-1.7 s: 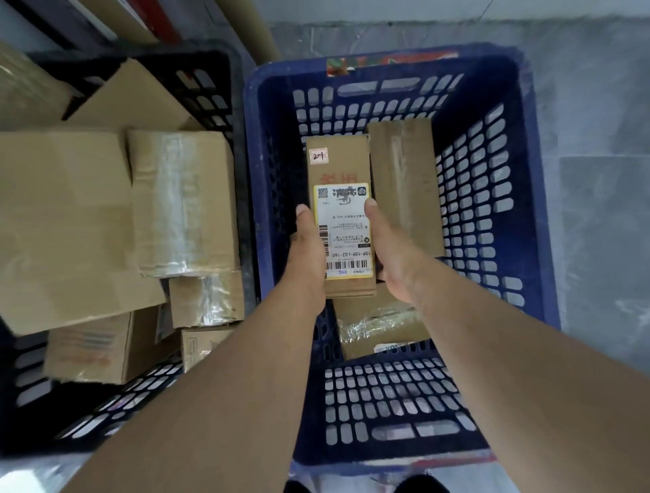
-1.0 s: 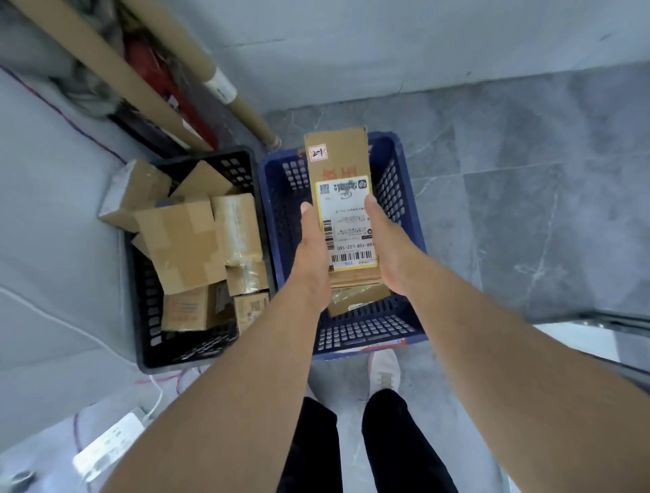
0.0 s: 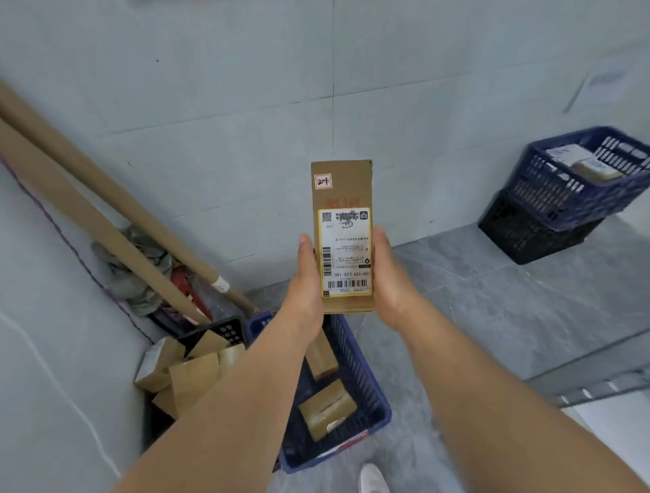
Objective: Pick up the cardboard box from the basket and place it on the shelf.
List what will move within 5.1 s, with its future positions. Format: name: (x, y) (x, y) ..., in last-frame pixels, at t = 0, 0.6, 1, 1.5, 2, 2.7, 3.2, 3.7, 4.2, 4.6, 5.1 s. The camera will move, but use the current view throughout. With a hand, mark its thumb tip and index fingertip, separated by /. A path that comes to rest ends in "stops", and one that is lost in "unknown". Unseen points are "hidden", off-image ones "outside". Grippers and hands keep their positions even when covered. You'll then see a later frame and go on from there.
tall cardboard box with yellow-edged label: (344, 236) (408, 269) (620, 402) hidden hidden hidden hidden hidden outside outside outside
left hand: (305, 234)/(349, 245) (349, 248)/(414, 276) (507, 333)/outside unknown
right hand: (377, 230)/(339, 242) (465, 261)/(400, 257) outside/(562, 332) unknown

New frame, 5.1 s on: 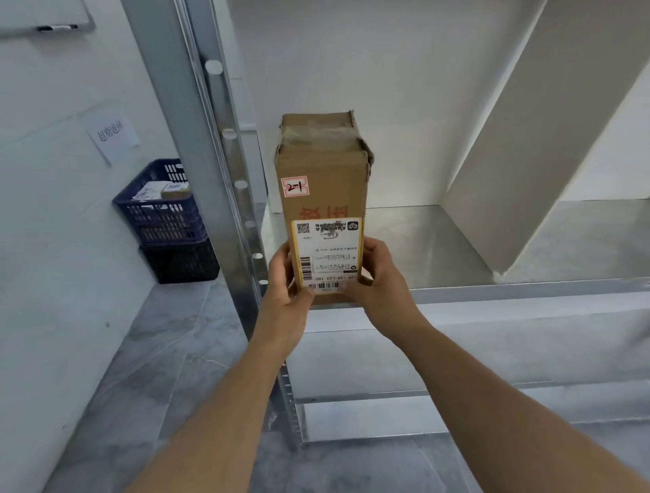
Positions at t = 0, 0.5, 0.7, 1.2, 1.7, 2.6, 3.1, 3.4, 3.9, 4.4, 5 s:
tall cardboard box with yellow-edged label: (324, 210) (322, 194) (322, 190) (319, 190) (322, 192) hidden hidden hidden hidden hidden hidden
left hand: (314, 285)/(295, 236) (308, 262)/(299, 229) (308, 258)/(298, 225) (312, 258)/(295, 221) (335, 297)/(301, 252) outside outside outside outside outside outside
right hand: (342, 285)/(349, 243) (338, 259)/(347, 240) (338, 255)/(348, 237) (334, 262)/(347, 232) (350, 289)/(374, 248) outside outside outside outside outside outside

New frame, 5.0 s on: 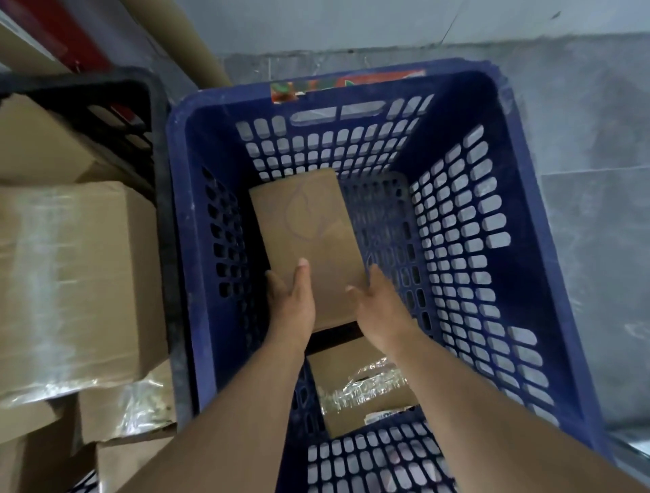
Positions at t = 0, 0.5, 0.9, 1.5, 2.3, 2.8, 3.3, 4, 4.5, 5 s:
tall cardboard box with white scribbled label: (310, 247) (312, 245) (319, 258) (350, 260) (341, 254) (345, 263) (416, 270) hidden hidden hidden
left hand: (300, 257)/(269, 264) (308, 261)/(299, 262) (303, 278)/(303, 263) (339, 225)/(344, 256) (302, 224)/(318, 260) (298, 247)/(328, 268) (320, 255)/(385, 302) unknown
right hand: (343, 283)/(363, 262) (317, 309)/(306, 308) (369, 270)/(350, 281) (413, 187)/(400, 222) (389, 223)/(361, 250) (389, 242)/(360, 263) (524, 249)/(402, 276) unknown

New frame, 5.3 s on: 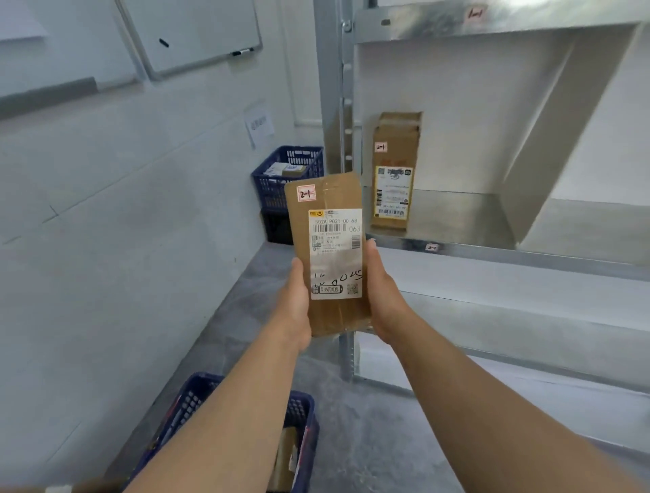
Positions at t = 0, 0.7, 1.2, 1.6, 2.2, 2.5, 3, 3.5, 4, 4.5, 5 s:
tall cardboard box with white scribbled label: (331, 254) (432, 246) (489, 185) (493, 174) (488, 176) (487, 171) (487, 169) (489, 168) (489, 168) hidden hidden
left hand: (297, 259)/(334, 262) (390, 241)/(425, 251) (449, 187)/(478, 191) (468, 176)/(478, 183) (458, 226)/(453, 189) (457, 220)/(453, 185) (456, 219)/(452, 183) (457, 223)/(439, 182) (403, 257)/(391, 243) (195, 380)/(183, 373) (166, 423)/(154, 431)
right hand: (369, 239)/(338, 250) (480, 242)/(435, 242) (532, 193)/(491, 190) (521, 189)/(499, 187) (478, 231)/(496, 200) (478, 224)/(496, 197) (478, 222)/(497, 192) (480, 225)/(516, 192) (448, 263)/(457, 256) (224, 357)/(229, 351) (197, 378)/(201, 378)

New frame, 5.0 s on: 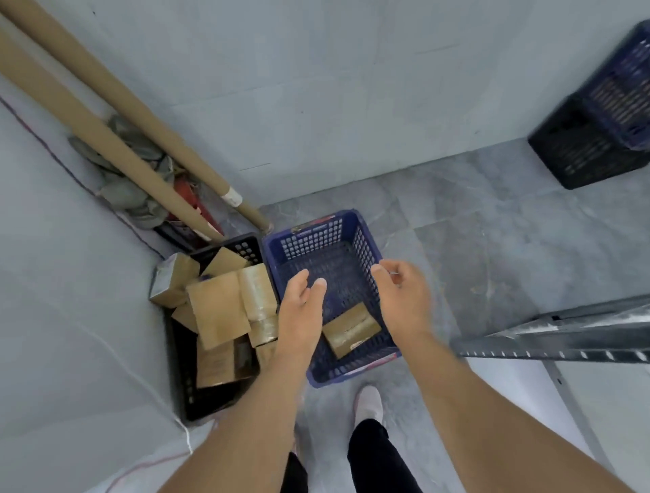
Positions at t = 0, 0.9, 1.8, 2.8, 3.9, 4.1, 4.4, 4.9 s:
small taped cardboard box marked 2-2: (351, 329) (347, 323) (339, 310) (340, 304) (340, 303) (344, 298) (351, 298) (382, 308)
left hand: (320, 276)/(306, 264) (322, 309)/(313, 313) (313, 323)/(316, 320) (317, 306)/(322, 310) (313, 290)/(322, 298) (314, 284)/(324, 292) (316, 279)/(327, 289) (336, 273)/(350, 291)
right hand: (375, 263)/(377, 263) (359, 299)/(357, 304) (361, 305)/(359, 304) (362, 316)/(359, 305) (362, 285)/(362, 297) (368, 281)/(365, 293) (382, 280)/(379, 292) (434, 288)/(417, 299)

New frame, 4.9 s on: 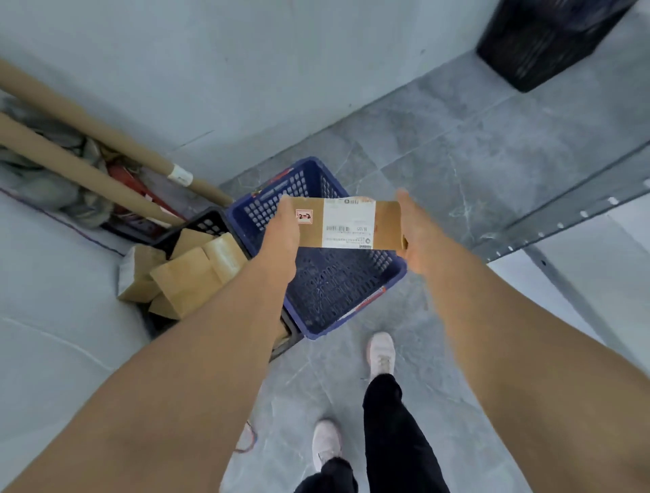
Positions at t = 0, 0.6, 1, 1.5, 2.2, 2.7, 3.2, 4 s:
small taped cardboard box marked 2-2: (346, 224) (538, 316) outside hidden hidden hidden hidden hidden
left hand: (288, 199)/(307, 213) (441, 224)/(471, 262) outside unknown
right hand: (396, 190)/(384, 211) outside/(589, 292) outside unknown

